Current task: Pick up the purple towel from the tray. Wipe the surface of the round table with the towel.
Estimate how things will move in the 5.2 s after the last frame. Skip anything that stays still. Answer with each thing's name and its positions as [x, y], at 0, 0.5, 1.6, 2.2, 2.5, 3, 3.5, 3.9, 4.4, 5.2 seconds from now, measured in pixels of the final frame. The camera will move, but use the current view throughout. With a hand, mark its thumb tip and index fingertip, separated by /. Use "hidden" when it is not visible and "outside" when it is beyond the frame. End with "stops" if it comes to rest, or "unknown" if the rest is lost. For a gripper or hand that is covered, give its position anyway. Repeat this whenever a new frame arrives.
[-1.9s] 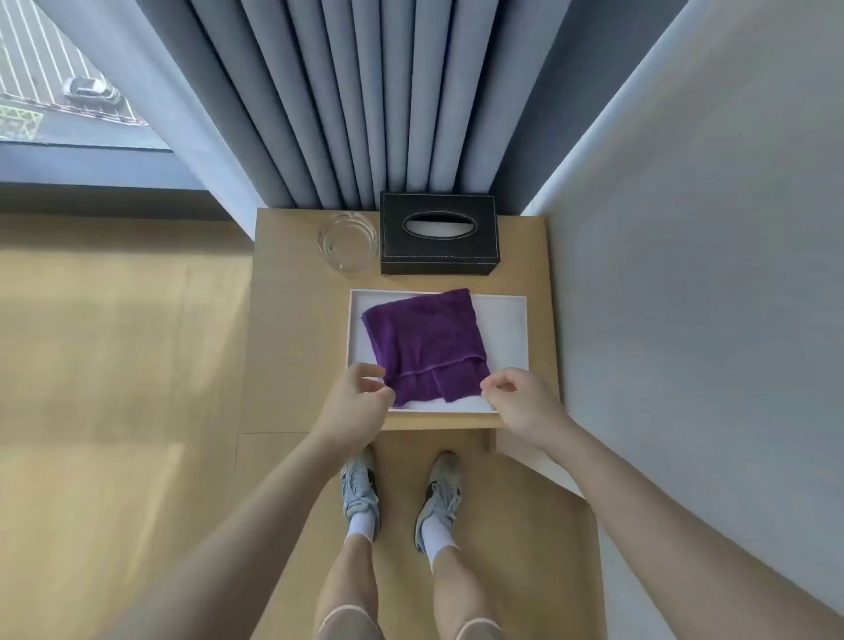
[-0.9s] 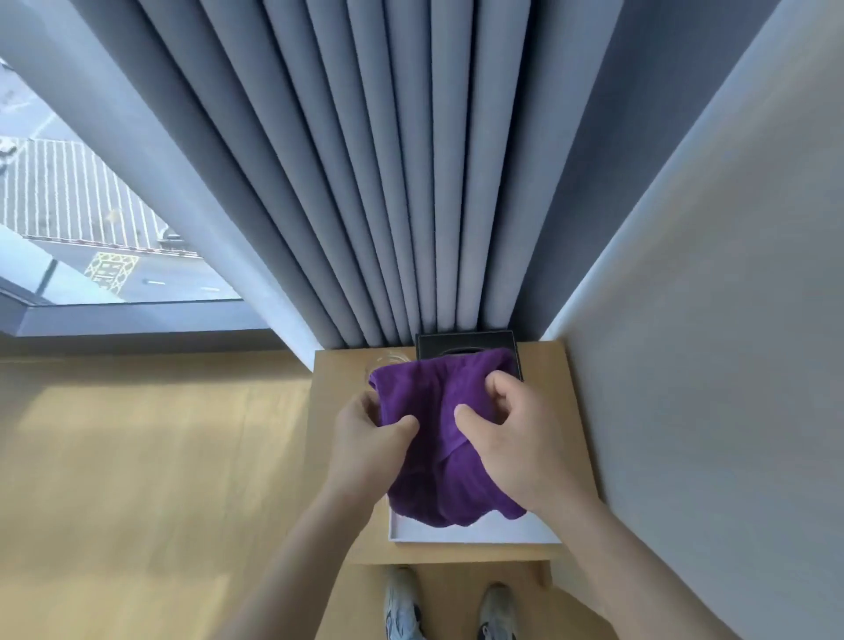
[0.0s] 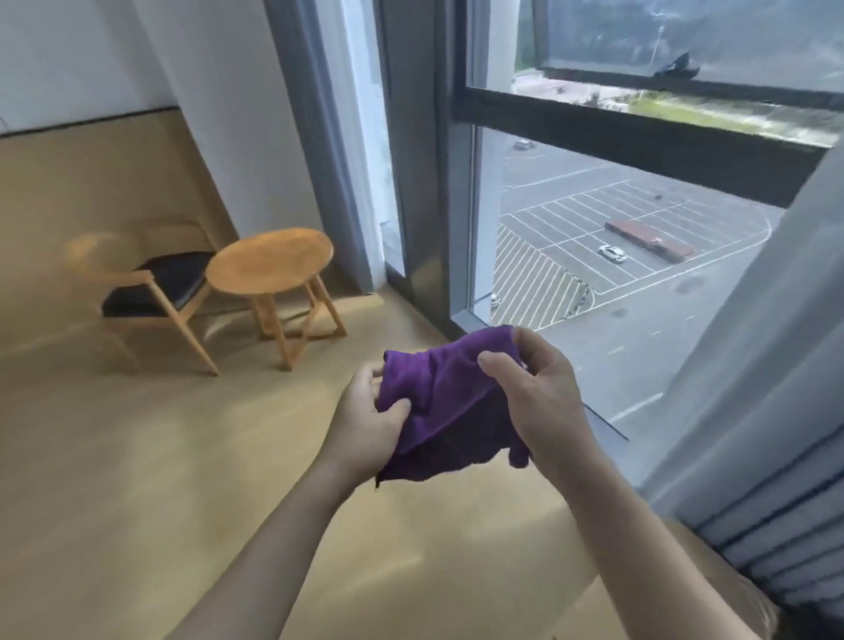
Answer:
purple towel: [451, 406] [333, 341] [280, 223] [272, 207] [261, 188] [252, 201] [250, 203] [270, 205] [267, 196] [279, 234]
left hand: [403, 403]/[404, 373] [319, 350]/[314, 325] [272, 215]/[282, 224] [263, 196]/[259, 197] [250, 184]/[250, 198] [243, 190]/[242, 201] [236, 189]/[237, 201] [247, 199]/[246, 199] [245, 212]/[251, 209] [252, 260]/[242, 255]
right hand: [482, 357]/[474, 362] [337, 294]/[346, 313] [304, 225]/[297, 216] [293, 217]/[287, 214] [281, 194]/[282, 199] [264, 211]/[267, 216] [275, 227]/[275, 229] [293, 220]/[295, 221] [288, 200]/[285, 201] [270, 248]/[263, 243]

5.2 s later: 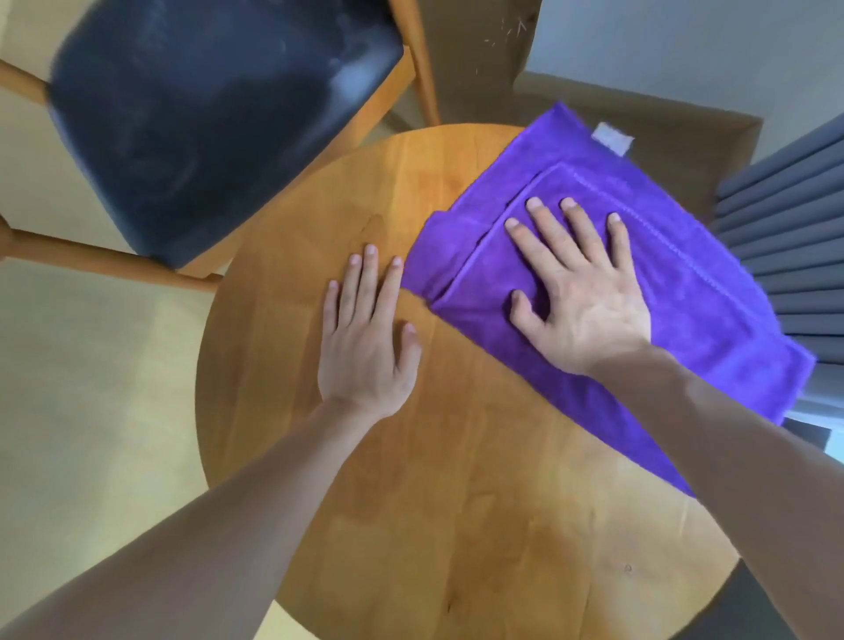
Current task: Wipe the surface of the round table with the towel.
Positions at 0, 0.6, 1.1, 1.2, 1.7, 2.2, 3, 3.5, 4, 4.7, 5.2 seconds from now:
purple towel: [600, 290] [523, 336] [566, 285] [542, 312] [578, 309] [611, 357] [686, 455] [683, 482] [710, 491] [601, 524] [608, 552]
left hand: [400, 324]/[390, 260] [395, 329]/[385, 281] [398, 323]/[389, 262] [398, 325]/[388, 266] [398, 327]/[388, 263] [395, 331]/[386, 260] [485, 398]/[508, 331] [488, 400]/[508, 332] [487, 399]/[506, 330] [484, 403]/[505, 332] [480, 403]/[503, 333]
right hand: [516, 295]/[518, 226] [439, 347]/[417, 280] [480, 251]/[489, 185] [468, 311]/[446, 254] [494, 310]/[481, 240] [528, 355]/[526, 282] [648, 374]/[717, 330] [645, 407]/[713, 363] [688, 432]/[759, 392] [560, 460]/[610, 414] [564, 498]/[599, 442]

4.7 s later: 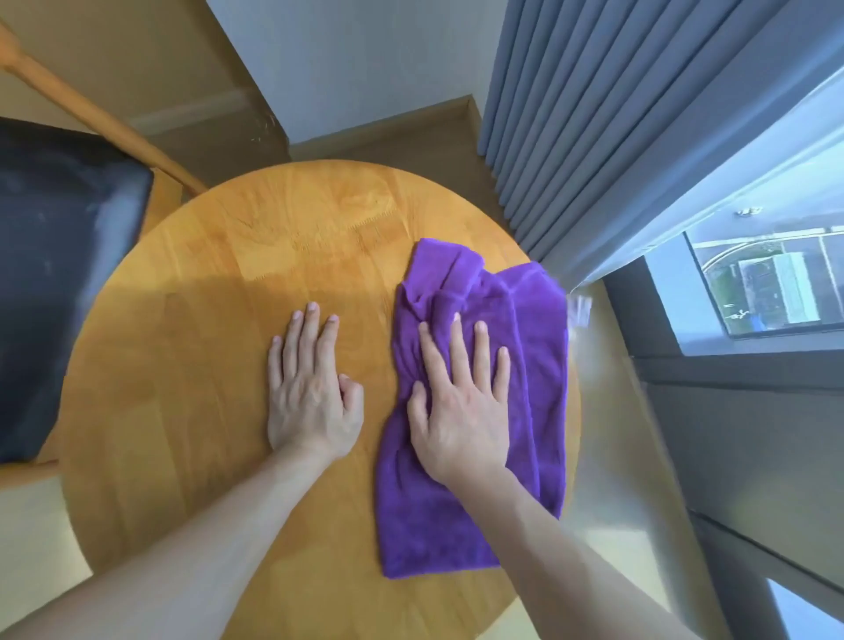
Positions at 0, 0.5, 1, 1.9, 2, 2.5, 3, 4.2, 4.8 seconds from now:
purple towel: [475, 409] [492, 426] [477, 451] [439, 543] [422, 542] [459, 539] [454, 538] [451, 458] [475, 454]
left hand: [340, 380]/[325, 318] [338, 382]/[325, 320] [344, 386]/[328, 320] [336, 457]/[329, 387] stops
right hand: [421, 384]/[429, 326] [442, 410]/[435, 351] [433, 434]/[428, 373] [406, 498]/[442, 442] [393, 520]/[403, 454] [416, 508]/[432, 444] [409, 503]/[434, 440] [414, 463]/[419, 393] [440, 446]/[432, 390]

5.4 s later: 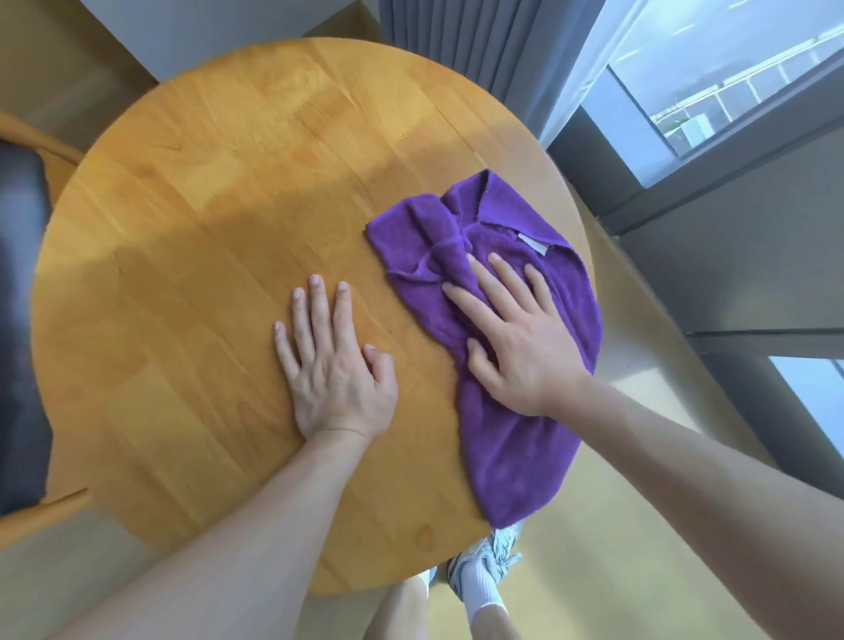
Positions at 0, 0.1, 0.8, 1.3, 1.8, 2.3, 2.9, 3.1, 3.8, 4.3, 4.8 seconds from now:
purple towel: [501, 333] [514, 306] [504, 312] [502, 343] [503, 364] [500, 390] [515, 361] [505, 375] [486, 397] [505, 386] [466, 418]
left hand: [365, 351]/[331, 285] [364, 350]/[330, 285] [365, 350]/[333, 287] [366, 349]/[332, 286] [366, 349]/[332, 284] [367, 349]/[332, 285] [367, 350]/[333, 284] [365, 353]/[331, 287] [365, 353]/[332, 284] [337, 410]/[352, 346] [320, 414]/[337, 352]
right hand: [474, 340]/[455, 285] [485, 300]/[476, 242] [481, 284]/[482, 228] [476, 325]/[477, 262] [483, 348]/[496, 313] [485, 382]/[491, 331] [487, 359]/[492, 292] [452, 378]/[471, 307] [457, 430]/[455, 364] [483, 397]/[487, 334] [449, 433]/[446, 369]

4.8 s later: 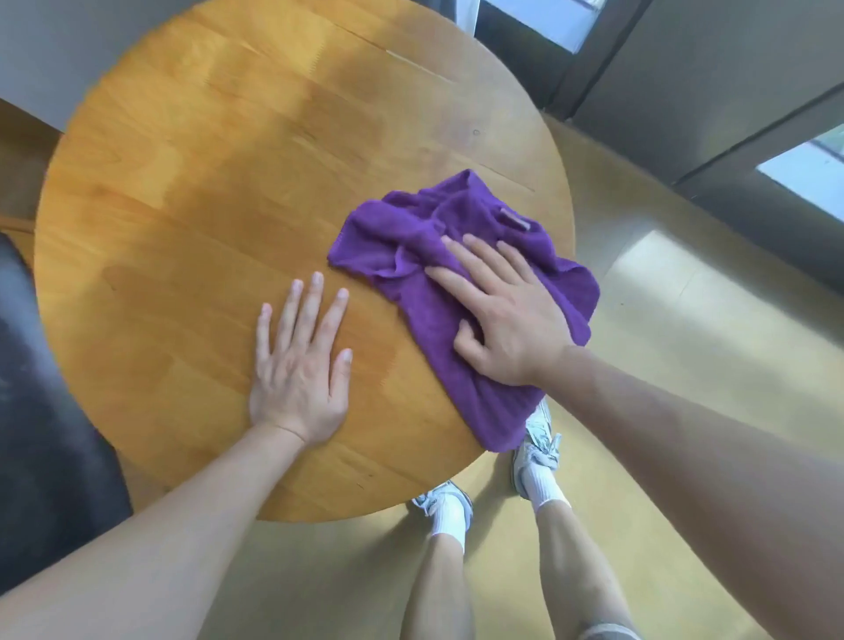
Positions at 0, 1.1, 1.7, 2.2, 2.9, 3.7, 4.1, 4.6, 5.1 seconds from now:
purple towel: [475, 301] [484, 292] [478, 338] [476, 302] [423, 347] [448, 275] [420, 332] [353, 404] [379, 359]
left hand: [343, 349]/[335, 289] [340, 349]/[335, 289] [341, 349]/[334, 288] [342, 350]/[336, 288] [341, 350]/[334, 300] [338, 348]/[333, 287] [302, 366]/[270, 316] [238, 404]/[216, 353] [236, 402]/[213, 355]
right hand: [465, 320]/[440, 264] [458, 288]/[464, 223] [439, 338]/[464, 272] [442, 308]/[452, 242] [401, 370]/[377, 308] [416, 273]/[393, 216] [398, 354]/[364, 302] [337, 445]/[296, 392] [349, 398]/[330, 328]

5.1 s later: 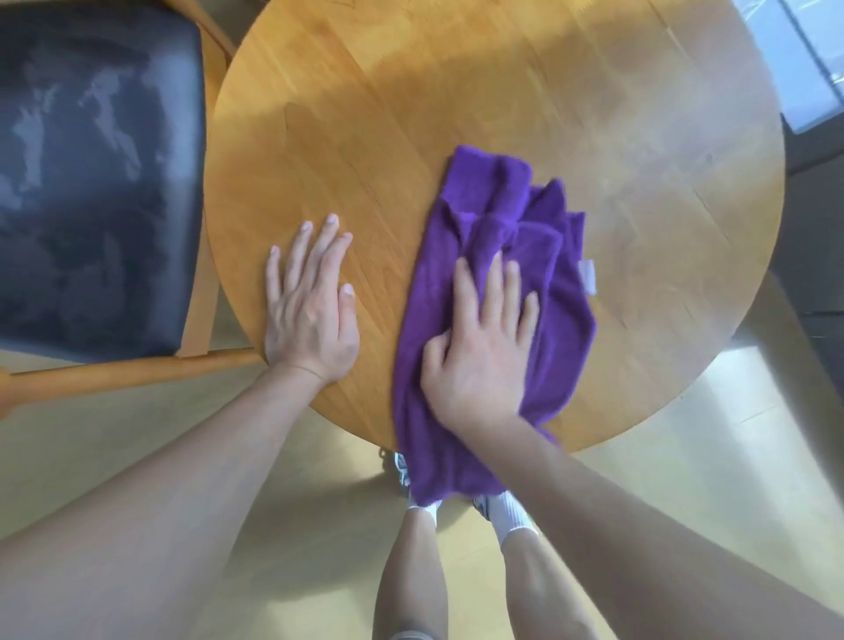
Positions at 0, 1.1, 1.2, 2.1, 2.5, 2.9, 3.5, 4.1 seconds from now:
purple towel: [491, 319] [505, 273] [471, 345] [456, 330] [470, 256] [455, 288] [378, 224] [415, 244]
left hand: [340, 286]/[341, 233] [341, 289]/[342, 234] [340, 289]/[340, 233] [340, 291]/[340, 236] [341, 300]/[343, 236] [291, 226]/[300, 172] [252, 193]/[257, 136] [278, 218]/[282, 139]
right hand: [443, 340]/[461, 266] [456, 305]/[469, 234] [415, 381]/[423, 294] [426, 437]/[392, 338] [396, 298]/[432, 219] [395, 333]/[415, 252] [366, 270]/[354, 192] [390, 286]/[394, 208]

